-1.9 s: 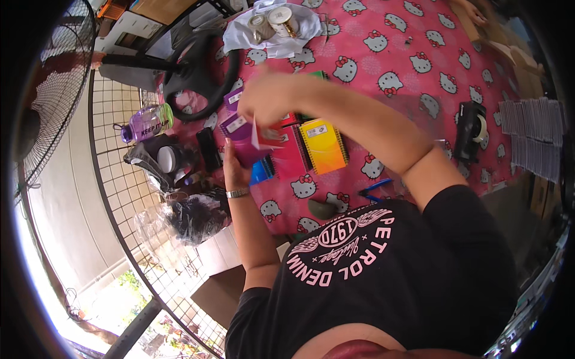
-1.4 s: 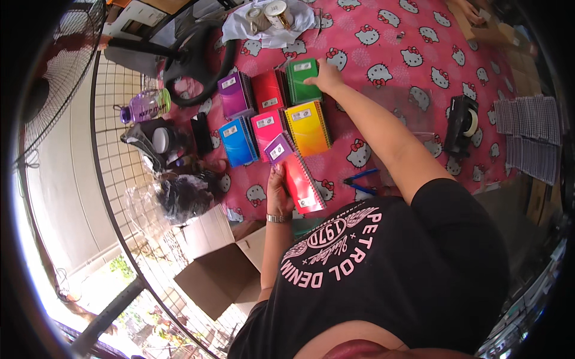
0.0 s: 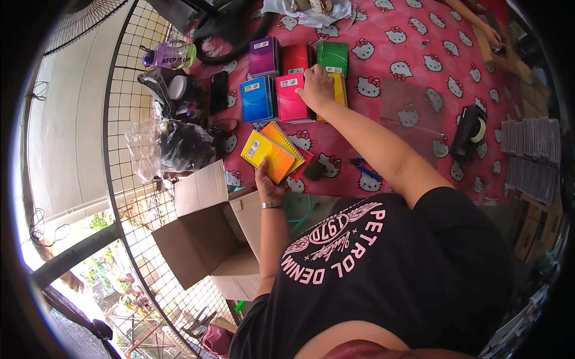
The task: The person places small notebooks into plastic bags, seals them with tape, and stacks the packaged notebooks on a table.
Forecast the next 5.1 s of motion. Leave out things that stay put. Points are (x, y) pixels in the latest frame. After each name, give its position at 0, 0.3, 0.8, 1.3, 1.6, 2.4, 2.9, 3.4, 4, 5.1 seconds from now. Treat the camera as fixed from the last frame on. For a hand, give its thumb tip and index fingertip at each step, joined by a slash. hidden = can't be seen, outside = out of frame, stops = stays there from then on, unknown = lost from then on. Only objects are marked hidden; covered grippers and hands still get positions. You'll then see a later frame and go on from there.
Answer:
stack of small colored notebooks: (273, 154) (266, 156) (273, 154) (286, 168) (324, 154) (409, 138) (405, 139) (414, 123) stops
clear plastic wrapper: (411, 117) (411, 117) (411, 117) (411, 117) (411, 117) (411, 117) (411, 117) (411, 117) (411, 117) (418, 128)
left hand: (263, 159)/(269, 151) (259, 159)/(265, 151) (266, 159)/(271, 153) (275, 171)/(279, 165) (289, 163)/(304, 150) (398, 154)/(395, 124) (384, 157)/(393, 135) (396, 115)/(391, 113) (395, 118)/(388, 117) (381, 149)/(386, 130)
right hand: (297, 89)/(308, 72) (275, 102)/(272, 79) (238, 98)/(232, 95) (243, 99)/(248, 82) (318, 145)/(335, 101) (406, 146)/(417, 129) (409, 155)/(418, 122) (422, 127)/(415, 132) (397, 159)/(400, 156) (389, 145)/(390, 141)

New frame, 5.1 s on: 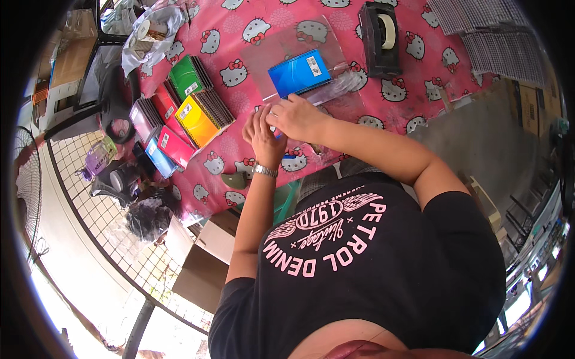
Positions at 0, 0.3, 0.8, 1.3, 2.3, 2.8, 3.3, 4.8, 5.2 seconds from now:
stack of small colored notebooks: (299, 74) (299, 74) (297, 76) (296, 76) (303, 73) (307, 69) (296, 72) (304, 89) (309, 94)
clear plastic wrapper: (302, 81) (302, 76) (299, 74) (297, 77) (299, 69) (309, 65) (299, 68) (300, 84) (305, 92)
left hand: (282, 125)/(270, 108) (264, 99)/(255, 91) (321, 111)/(310, 86) (315, 104)/(309, 85) (286, 79)/(286, 65) (289, 78)/(285, 77) (302, 90)/(286, 71) (257, 66)/(280, 80) (280, 95)/(294, 81)
right hand: (277, 124)/(276, 118) (324, 64)/(323, 56) (286, 39)/(286, 35) (283, 42)/(281, 40) (319, 67)/(315, 60) (281, 112)/(288, 85) (388, 72)/(386, 72) (342, 75)/(323, 84) (327, 88)/(315, 75)

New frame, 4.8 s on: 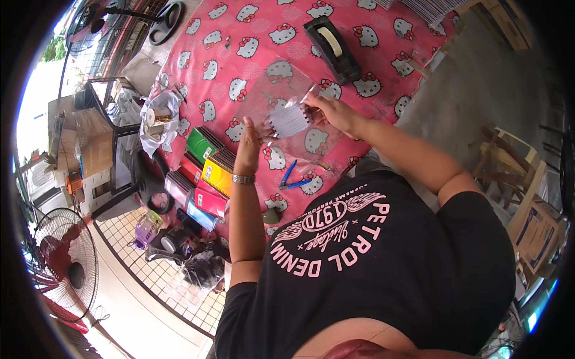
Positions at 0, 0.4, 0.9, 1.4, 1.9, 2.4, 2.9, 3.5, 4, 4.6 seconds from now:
stack of small colored notebooks: (289, 120) (297, 122) (296, 121) (295, 122) (298, 128) (292, 117) (295, 115) (297, 116) (286, 135) (288, 131)
clear plastic wrapper: (289, 117) (297, 121) (295, 120) (294, 120) (297, 124) (291, 115) (294, 113) (296, 115) (283, 136) (288, 131)
left hand: (246, 116)/(272, 120) (275, 131)/(283, 117) (284, 125)/(286, 114) (285, 122)/(286, 113) (294, 141)/(291, 122) (294, 128)/(289, 126) (293, 123)/(279, 113) (293, 124)/(284, 114) (288, 150)/(286, 148) (282, 135)/(273, 125)
right hand: (311, 97)/(304, 110) (309, 111)/(296, 105) (304, 113)/(298, 106) (298, 116)/(295, 107) (315, 126)/(309, 117) (297, 113)/(300, 110) (354, 70)/(353, 75) (289, 113)/(298, 96) (293, 137)/(266, 122) (294, 127)/(286, 101)

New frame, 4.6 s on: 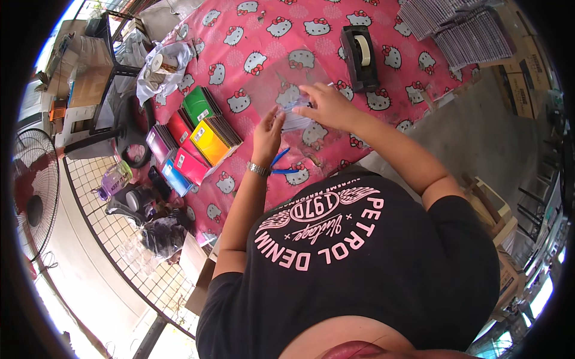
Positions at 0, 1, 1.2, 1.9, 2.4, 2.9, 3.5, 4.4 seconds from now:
left hand: (287, 118)/(280, 107) (285, 116)/(286, 110) (286, 122)/(288, 113) (290, 122)/(283, 121) (289, 121)/(283, 110) (284, 119)/(285, 108) (284, 119)/(285, 111) (298, 132)/(306, 109)
right hand: (303, 114)/(303, 88) (298, 114)/(297, 111) (311, 119)/(300, 113) (295, 118)/(296, 114) (297, 107)/(300, 105) (363, 77)/(368, 81) (368, 100)/(366, 103) (323, 119)/(328, 119)

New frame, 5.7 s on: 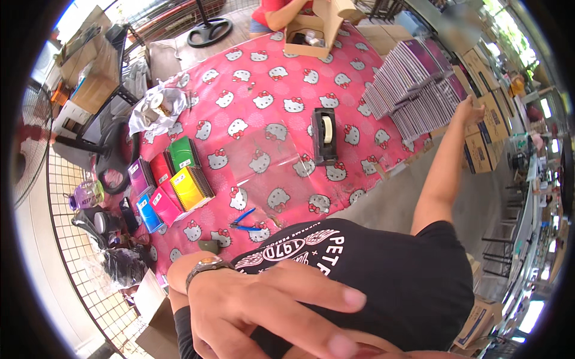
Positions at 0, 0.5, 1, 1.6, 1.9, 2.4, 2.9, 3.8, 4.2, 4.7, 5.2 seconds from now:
stack of small colored notebooks: hidden hidden hidden hidden (144, 174) (139, 179) (156, 197) (181, 238) (175, 245) (169, 241) (177, 255)
left hand: outside (150, 250)/(152, 231) (138, 188)/(137, 187) (147, 186)/(142, 182) (129, 181)/(134, 177) (135, 180)/(130, 180) (144, 201)/(148, 196) (171, 242)/(173, 235) (168, 249)/(168, 243) (159, 258)/(161, 244) (173, 260)/(176, 253)
right hand: (470, 94)/(481, 107) (239, 134)/(236, 126) (170, 160)/(179, 156) (164, 158)/(166, 149) (140, 167)/(145, 153) (138, 174)/(139, 165) (195, 149)/(202, 141) (180, 192)/(185, 181) (171, 193)/(174, 177) (144, 213)/(140, 196) (141, 208)/(138, 195)

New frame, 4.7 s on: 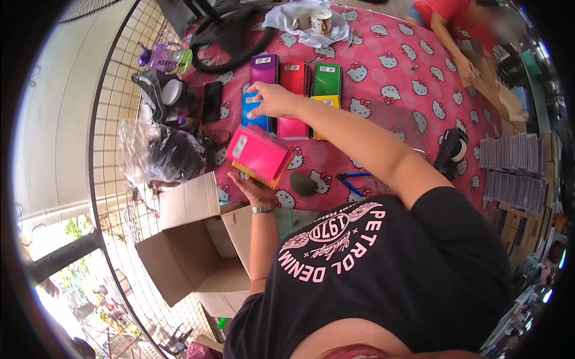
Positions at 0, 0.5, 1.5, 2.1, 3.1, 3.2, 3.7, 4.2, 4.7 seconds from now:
stack of small colored notebooks: (261, 155) (260, 174) (406, 160) (402, 160) (401, 145) (402, 145) (404, 145) stops
clear plastic wrapper: (400, 130) (400, 130) (400, 130) (400, 130) (400, 130) (400, 130) (400, 130) (391, 148) (407, 145)
left hand: (240, 169)/(249, 154) (250, 178)/(254, 171) (388, 173)/(389, 143) (383, 172)/(383, 150) (377, 135)/(375, 135) (379, 136)/(377, 138) (382, 135)/(380, 138) (344, 176)/(341, 171) (373, 161)/(380, 148)
right hand: (254, 110)/(256, 90) (249, 103)/(253, 87) (388, 173)/(403, 150) (390, 174)/(403, 150) (414, 140)/(410, 148) (410, 142)/(403, 149) (411, 145)/(407, 147) (366, 183)/(367, 179) (382, 166)/(385, 157)

